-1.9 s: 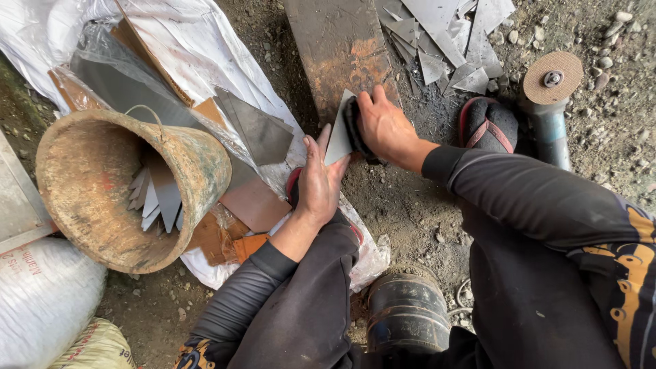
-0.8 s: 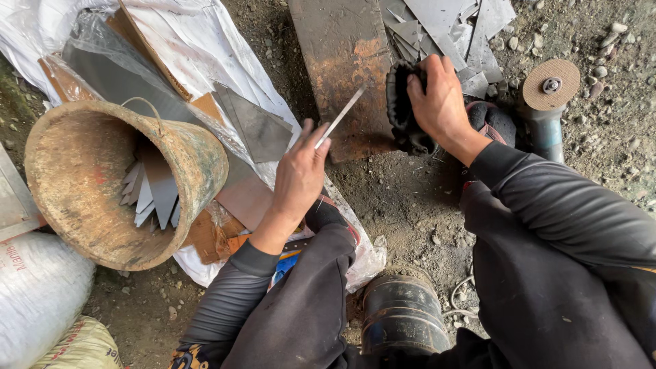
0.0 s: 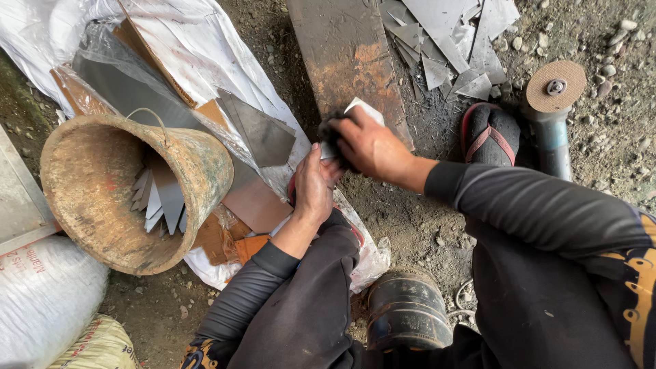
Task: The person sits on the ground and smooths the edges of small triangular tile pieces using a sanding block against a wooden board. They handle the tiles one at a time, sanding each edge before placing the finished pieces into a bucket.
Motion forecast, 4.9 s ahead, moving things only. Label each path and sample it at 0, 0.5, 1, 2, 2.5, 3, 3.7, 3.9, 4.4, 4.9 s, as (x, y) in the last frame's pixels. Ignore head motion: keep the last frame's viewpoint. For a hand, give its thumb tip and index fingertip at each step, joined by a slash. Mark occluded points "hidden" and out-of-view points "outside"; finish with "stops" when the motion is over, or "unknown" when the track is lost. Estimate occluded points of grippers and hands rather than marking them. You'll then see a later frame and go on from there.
black sanding pad: (334, 138) (360, 136) (368, 130) (377, 138) (373, 128) (371, 124) (392, 200) stops
kite-shaped gray metal tile: (357, 115) (348, 130) (347, 130) (350, 130) (351, 138) (350, 137) (310, 130) (256, 153) (186, 193) (183, 197)
left hand: (313, 150)/(330, 149) (315, 149)/(334, 146) (319, 150)/(338, 146) (316, 146)/(337, 141) (329, 151)/(339, 145) (330, 152)/(339, 145) (254, 153)/(261, 141) (180, 150)/(191, 147) (140, 160)/(155, 154) (142, 163)/(156, 157)
right hand: (341, 149)/(334, 126) (364, 145)/(369, 128) (369, 135)/(375, 119) (374, 135)/(380, 120) (368, 109)/(370, 94) (367, 112)/(372, 98) (380, 197)/(373, 182) (384, 199)/(378, 185) (389, 202)/(387, 189) (387, 196)/(385, 180)

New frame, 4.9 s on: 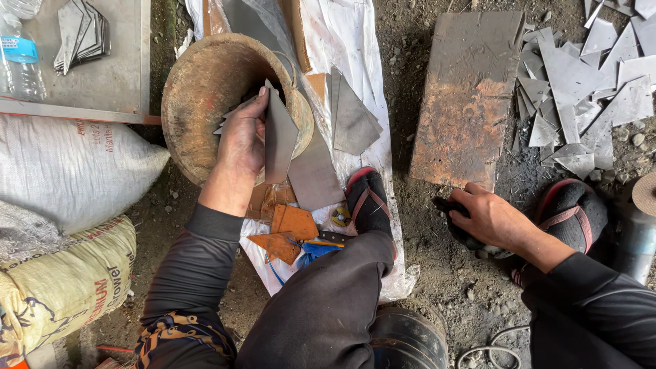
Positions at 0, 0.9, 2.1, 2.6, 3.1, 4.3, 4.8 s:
black sanding pad: (458, 221) (459, 221) (454, 214) (456, 212) (460, 208) (478, 170) (459, 139)
kite-shaped gray metal tile: (354, 121) (354, 121) (358, 112) (355, 115) (361, 92) (438, 125) (437, 138)
left hand: (263, 88)/(274, 88) (269, 109)/(235, 81) (362, 125)/(320, 106) (345, 114)/(335, 119) (346, 100)/(338, 101) (405, 120)/(411, 120) (391, 132)/(410, 134)
right hand: (452, 214)/(455, 200) (452, 213)/(457, 198) (448, 208)/(454, 196) (451, 207)/(457, 194) (455, 202)/(462, 189) (478, 163)/(487, 155) (462, 132)/(469, 119)

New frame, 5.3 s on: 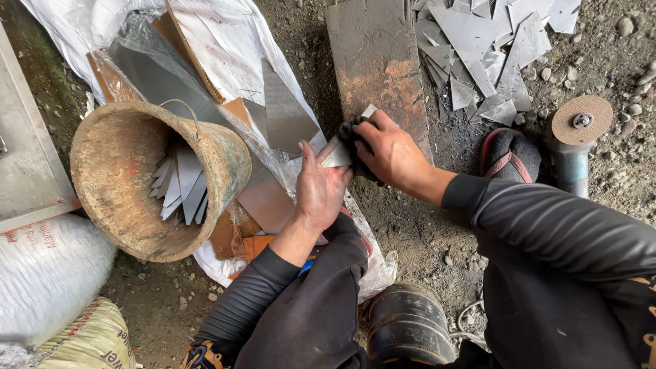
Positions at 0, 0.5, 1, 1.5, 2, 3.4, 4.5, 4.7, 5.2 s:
black sanding pad: (357, 146) (339, 168) (367, 139) (355, 162) (369, 156) (388, 128) (380, 133) (405, 134) (414, 134)
kite-shaped gray metal tile: (340, 150) (373, 131) (359, 136) (384, 128) (378, 128) (367, 146) (365, 138) (379, 140) (388, 132)
left hand: (301, 142)/(348, 131) (299, 147)/(344, 132) (307, 144)/(347, 128) (337, 154)/(352, 145) (342, 154)/(356, 144) (351, 161)/(353, 140) (319, 147)/(342, 127) (372, 174)/(370, 134) (366, 179)/(374, 147)
right hand: (352, 149)/(350, 133) (348, 174)/(342, 155) (369, 142)/(368, 124) (358, 169)/(358, 153) (373, 161)/(375, 145) (383, 107)/(389, 94) (381, 133)/(387, 120) (406, 128)/(410, 113) (417, 124)/(423, 110)

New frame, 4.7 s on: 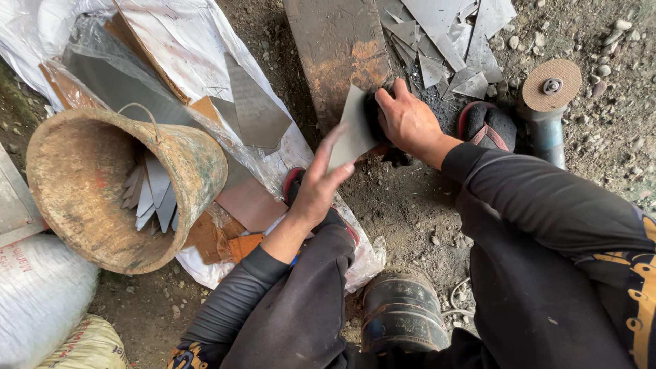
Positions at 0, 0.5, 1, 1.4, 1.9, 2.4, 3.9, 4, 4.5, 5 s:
black sanding pad: (381, 121) (390, 121) (420, 114) (398, 80) (335, 153) (370, 109) (347, 134) (359, 114) (330, 159) (323, 162)
kite-shaped gray metal tile: (352, 129) (361, 120) (356, 119) (346, 121) (359, 114) (343, 132) (347, 119) (343, 130) (356, 116) (356, 114)
left hand: (347, 164)/(342, 124) (343, 170)/(347, 136) (329, 149)/(331, 133) (308, 137)/(320, 135) (320, 145)/(332, 135) (316, 151)/(324, 140) (319, 154)/(325, 144) (320, 154)/(326, 144) (304, 144)/(330, 147) (284, 141)/(331, 132)
right hand: (382, 115)/(384, 99) (392, 111)/(397, 96) (417, 88)/(430, 79) (414, 59)/(417, 50) (342, 157)/(337, 133) (376, 101)/(378, 87) (352, 146)/(358, 127) (364, 123)/(372, 106) (334, 179)/(336, 159) (329, 173)/(336, 156)

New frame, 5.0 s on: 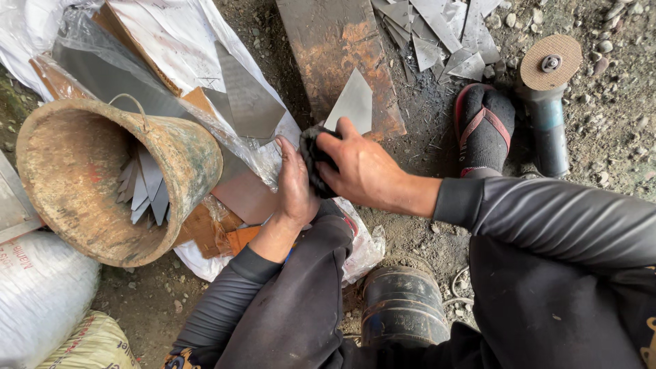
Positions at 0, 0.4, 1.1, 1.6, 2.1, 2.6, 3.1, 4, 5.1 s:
black sanding pad: (317, 159) (356, 99) (370, 110) (384, 166) (390, 174) (386, 171) (384, 173) (379, 172) (402, 88)
kite-shaped gray metal tile: (350, 108) (341, 127) (342, 121) (317, 124) (75, 179) (139, 166) stops
long kite-shaped gray metal tile: (251, 99) (251, 99) (251, 99) (251, 99) (251, 99) (251, 99) (266, 103) (265, 57) (339, 113)
left hand: (275, 139)/(325, 127) (320, 149)/(331, 126) (322, 149)/(329, 130) (275, 152)/(286, 141) (59, 226)/(59, 212) (255, 129)/(236, 111) (260, 91)/(235, 90) (234, 89)/(243, 82) (284, 156)/(299, 154)
right hand: (324, 170)/(330, 152) (357, 97)/(363, 85) (377, 124)/(374, 110) (389, 167)/(380, 150) (395, 173)/(393, 156) (392, 173)/(389, 154) (387, 175)/(386, 157) (382, 171)/(381, 155) (409, 83)/(415, 66)

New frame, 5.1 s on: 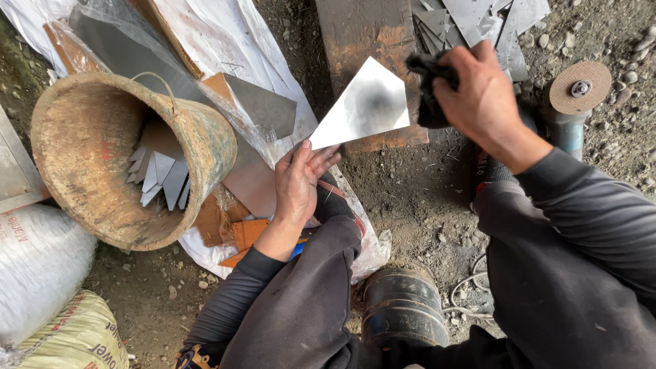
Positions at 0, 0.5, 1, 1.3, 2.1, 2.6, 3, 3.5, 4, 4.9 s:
black sanding pad: (430, 87) (325, 126) (370, 98) (366, 96) (351, 125) (372, 113) (332, 138) (384, 86) (359, 138) (387, 124)
long kite-shaped gray metal tile: (365, 106) (375, 96) (351, 113) (351, 113) (370, 94) (358, 100) (371, 97) (355, 111) (366, 102) (361, 105)
left hand: (305, 143)/(319, 143) (312, 142)/(326, 138) (313, 145)/(329, 143) (310, 143)/(326, 142) (293, 143)/(327, 130) (291, 146)/(328, 134) (305, 142)/(333, 130) (317, 147)/(327, 134) (320, 146)/(331, 136) (325, 151)/(324, 134)
right hand: (438, 83)/(446, 66) (339, 141)/(336, 125) (378, 101)/(378, 88) (375, 100)/(375, 91) (350, 137)/(352, 122) (378, 120)/(378, 104) (344, 163)/(344, 146) (388, 83)/(390, 69) (364, 150)/(366, 134) (387, 115)/(392, 98)

